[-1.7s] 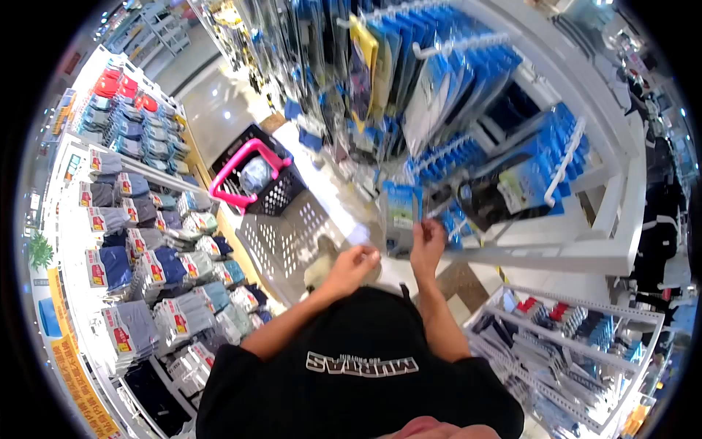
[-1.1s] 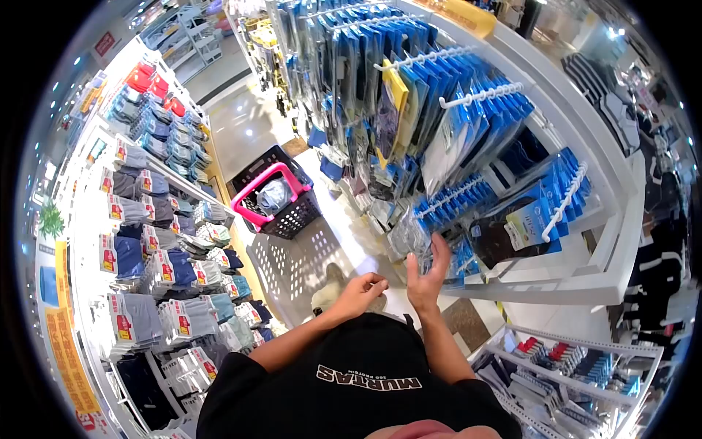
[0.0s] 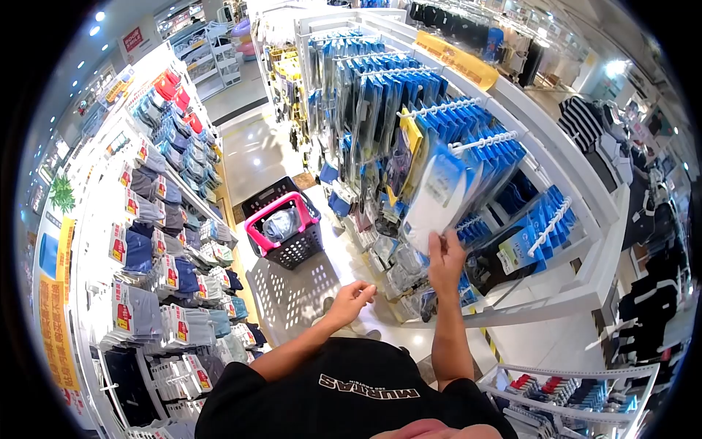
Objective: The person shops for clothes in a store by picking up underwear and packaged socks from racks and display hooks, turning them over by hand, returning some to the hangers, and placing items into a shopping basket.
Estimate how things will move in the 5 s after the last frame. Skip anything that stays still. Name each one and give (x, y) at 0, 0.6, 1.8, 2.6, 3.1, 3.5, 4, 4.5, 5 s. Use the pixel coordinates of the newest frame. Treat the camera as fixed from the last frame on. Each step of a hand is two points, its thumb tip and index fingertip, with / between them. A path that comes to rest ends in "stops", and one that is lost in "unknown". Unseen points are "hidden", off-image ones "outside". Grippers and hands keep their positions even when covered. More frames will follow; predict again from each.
white socks in blue-topped pack: (435, 200) (427, 220) (395, 253) (417, 273) (436, 233) (441, 197) (441, 186) stops
black shopping basket with pink handle: (283, 228) (283, 228) (283, 228) (283, 228) (283, 228) (283, 228) (283, 228) (279, 206) (261, 186)
left hand: (372, 289)/(374, 291) (358, 268)/(363, 272) (362, 272)/(374, 269) (405, 317)/(409, 303) (355, 287)/(354, 287) (306, 327)/(304, 331) (299, 317)/(297, 320) (280, 213)/(275, 200) (268, 190)/(266, 185)
right hand: (433, 236)/(434, 237) (432, 260)/(427, 247) (406, 285)/(400, 275) (422, 276)/(398, 269) (443, 247)/(452, 240) (447, 211)/(459, 205) (432, 238)/(454, 226) (382, 207)/(411, 187) (390, 167)/(399, 167)

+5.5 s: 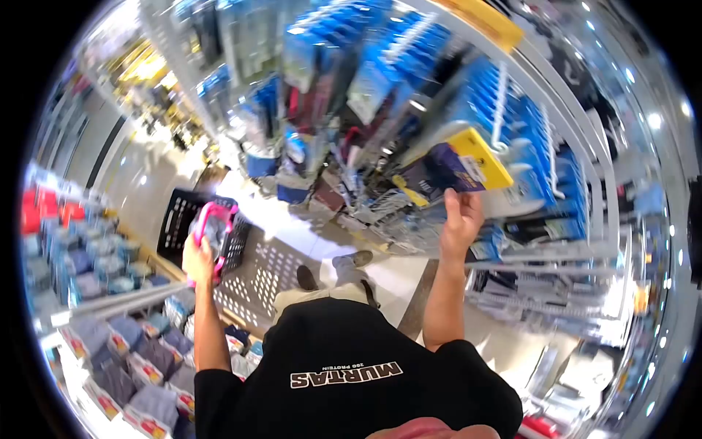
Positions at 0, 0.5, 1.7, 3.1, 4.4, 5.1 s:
navy socks in yellow pack: (453, 169) (350, 232) (372, 256) (450, 161) stops
black socks in blue-topped pack: hidden hidden hidden hidden (333, 250) (372, 262)
left hand: (203, 237)/(195, 233) (285, 233)/(298, 225) (357, 296)/(355, 290) (323, 272)/(324, 276) (331, 256)/(331, 254) (363, 294)/(364, 280)
right hand: (449, 191)/(458, 179) (368, 236)/(364, 230) (374, 239)/(352, 235) (411, 206)/(423, 193) (363, 236)/(360, 233) (387, 241)/(378, 242)

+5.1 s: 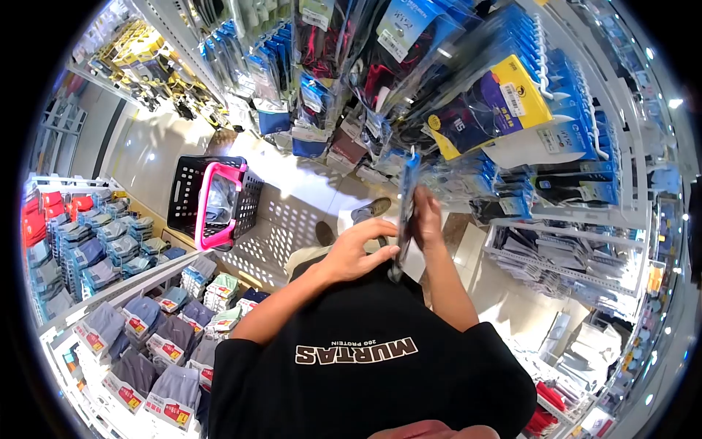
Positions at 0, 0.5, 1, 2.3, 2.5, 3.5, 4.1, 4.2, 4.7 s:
black socks in blue-topped pack: (406, 214) (454, 193) (452, 199) (411, 163) stops
black socks in blue-topped pack: hidden hidden hidden (376, 131) (370, 131) (360, 199) (370, 196) (377, 178) (378, 144)
left hand: (395, 251)/(395, 235) (386, 244)/(385, 235) (373, 239)/(372, 232) (338, 235)/(336, 231) (332, 235)/(331, 232) (354, 227)/(351, 217) (355, 229)/(354, 219) (345, 225)/(345, 218) (337, 228)/(339, 225)
right hand: (417, 191)/(407, 193) (463, 182)/(466, 191) (461, 185)/(467, 194) (377, 142)/(388, 131) (377, 138)/(381, 133) (378, 183)/(365, 183) (385, 171)/(381, 172) (393, 160)/(393, 161) (397, 140)/(399, 143)

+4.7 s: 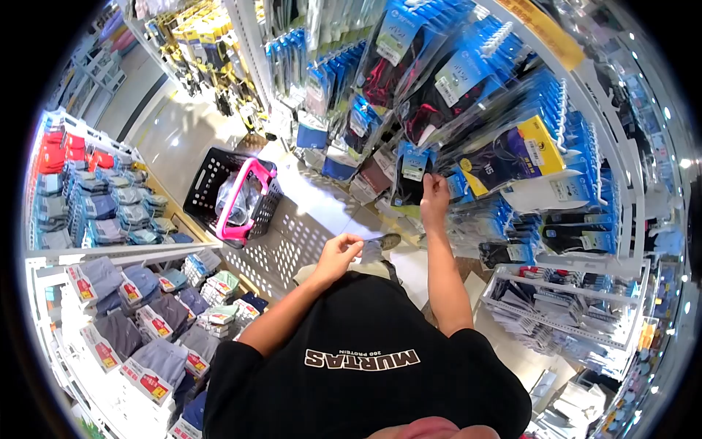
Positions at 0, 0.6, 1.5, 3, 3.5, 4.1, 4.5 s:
black socks in blue-topped pack: (411, 176) (406, 160) hidden hidden hidden hidden hidden
black socks in blue-topped pack: (446, 91) (445, 95) (409, 159) (456, 155) (453, 103) (447, 94) (447, 94)
left hand: (361, 244)/(362, 242) (361, 245)/(363, 243) (341, 204)/(349, 199) (322, 212)/(319, 201) (240, 199)/(230, 189) (241, 203)/(231, 194) (245, 202)/(233, 201)
right hand: (428, 175)/(428, 179) (448, 137)/(459, 126) (423, 189)/(422, 176) (476, 168)/(478, 168) (462, 128)/(470, 130) (433, 151)/(440, 152) (386, 153)/(398, 135)

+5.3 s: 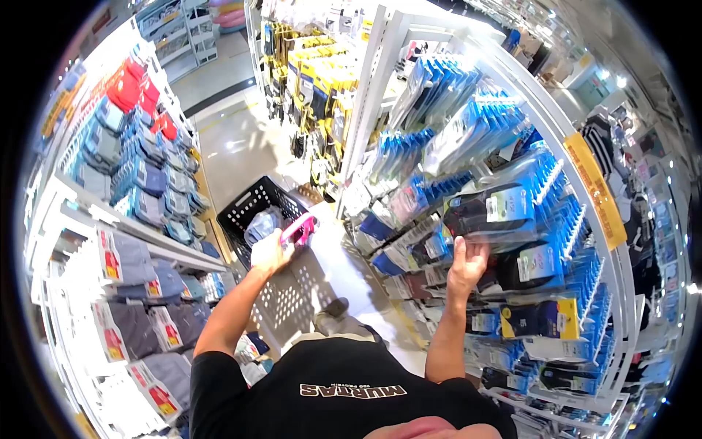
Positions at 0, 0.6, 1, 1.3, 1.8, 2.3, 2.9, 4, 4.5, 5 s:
black shopping basket with pink handle: (265, 223) (256, 207) (256, 207) (259, 216) stops
black socks in blue-topped pack: (489, 213) (481, 213) (454, 225) (394, 228) (392, 238) (433, 265) (492, 255) (498, 224) stops
black socks in blue-topped pack: hidden hidden hidden hidden hidden hidden hidden (441, 244) (438, 242) (398, 258)
left hand: (292, 244)/(279, 239) (266, 218)/(257, 214) (267, 211)/(259, 201) (342, 214)/(346, 214) (379, 237)/(379, 241) (406, 308)/(419, 288) (394, 267)/(395, 268) (372, 275)/(370, 278) (369, 274)/(368, 278) (377, 264)/(378, 249)
right hand: (460, 240)/(471, 232) (461, 218)/(461, 215) (435, 231)/(435, 241) (387, 247)/(390, 243) (417, 249)/(416, 243) (434, 259)/(399, 243) (503, 270)/(500, 272) (445, 258)/(460, 255) (439, 257)/(445, 254) (429, 260)/(426, 254)

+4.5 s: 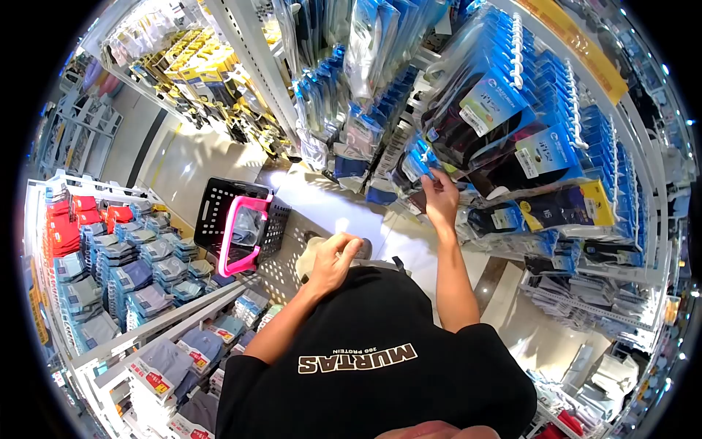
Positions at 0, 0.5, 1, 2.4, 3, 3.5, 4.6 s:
black socks in blue-topped pack: (415, 165) (376, 214) (371, 208) (418, 176) (405, 162) stops
pinkish-gray socks in blue-topped pack: (361, 136) (361, 136) (361, 136) (361, 136) (361, 136) (361, 136) (334, 166)
left hand: (357, 243)/(359, 244) (359, 228)/(353, 209) (364, 228)/(364, 222) (363, 247)/(362, 244) (394, 271)/(394, 265) (389, 258)/(387, 251) (322, 223)/(308, 212)
right hand: (424, 178)/(429, 171) (412, 195)/(407, 189) (392, 199)/(384, 193) (424, 186)/(425, 187) (305, 290)/(302, 278) (322, 263)/(320, 260) (362, 160)/(359, 154)

